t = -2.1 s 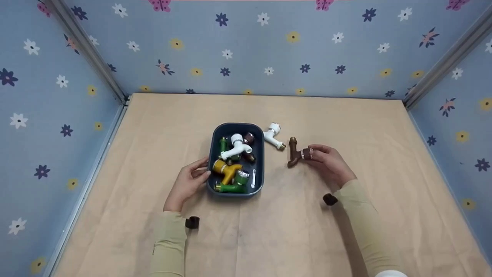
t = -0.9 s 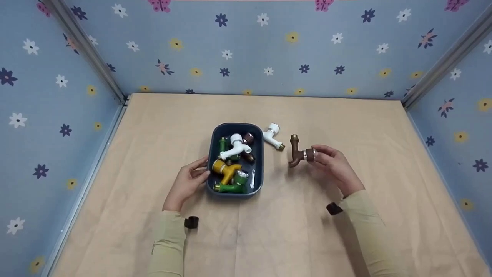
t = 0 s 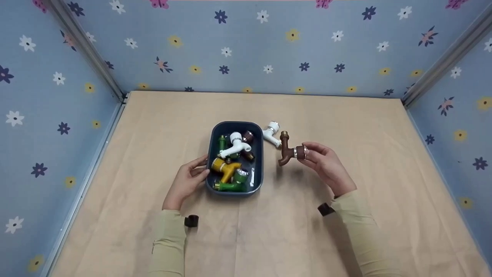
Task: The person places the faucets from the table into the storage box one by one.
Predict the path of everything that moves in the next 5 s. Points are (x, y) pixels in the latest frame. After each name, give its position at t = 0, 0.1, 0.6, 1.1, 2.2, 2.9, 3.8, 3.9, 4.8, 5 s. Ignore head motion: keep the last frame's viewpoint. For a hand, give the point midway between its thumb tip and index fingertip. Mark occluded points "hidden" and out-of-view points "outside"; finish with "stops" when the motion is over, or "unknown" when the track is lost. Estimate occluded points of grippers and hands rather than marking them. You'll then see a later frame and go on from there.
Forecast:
brown faucet: (289, 152) (287, 152) (276, 152) (265, 156) (260, 165) (255, 171) stops
right hand: (297, 145) (295, 145) (284, 145) (273, 147) (267, 155) (259, 160) (251, 163) (251, 163) (263, 157) (269, 154)

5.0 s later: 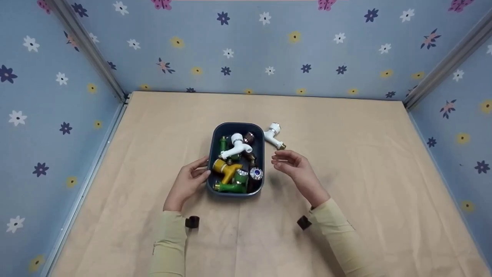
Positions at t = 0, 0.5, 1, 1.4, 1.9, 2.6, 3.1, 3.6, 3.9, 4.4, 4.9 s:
right hand: (270, 156) (283, 150) (291, 147) (291, 146) (292, 141) (287, 136) (286, 136) (284, 137) (281, 138) (278, 139) (274, 141)

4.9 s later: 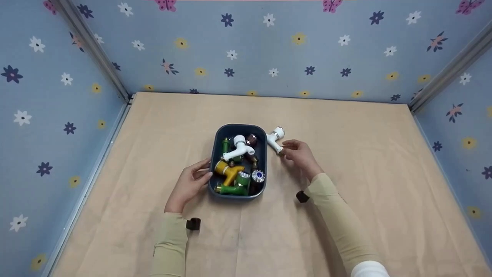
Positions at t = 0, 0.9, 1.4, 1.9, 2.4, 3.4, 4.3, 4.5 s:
white faucet: (274, 139) (275, 142) (275, 145) (278, 148) (282, 147) (278, 140) (266, 140) (262, 141)
right hand: (277, 144) (275, 147) (275, 151) (278, 154) (284, 155) (281, 150) (270, 149) (266, 151)

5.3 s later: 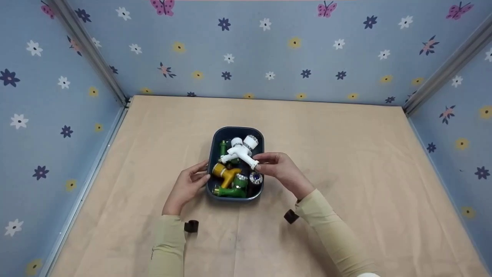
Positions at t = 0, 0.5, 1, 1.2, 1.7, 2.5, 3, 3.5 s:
white faucet: (244, 152) (239, 153) (237, 153) (236, 154) (234, 155) (231, 159) stops
right hand: (248, 161) (245, 160) (242, 158) (241, 159) (239, 160) (246, 152) (250, 151) (273, 158)

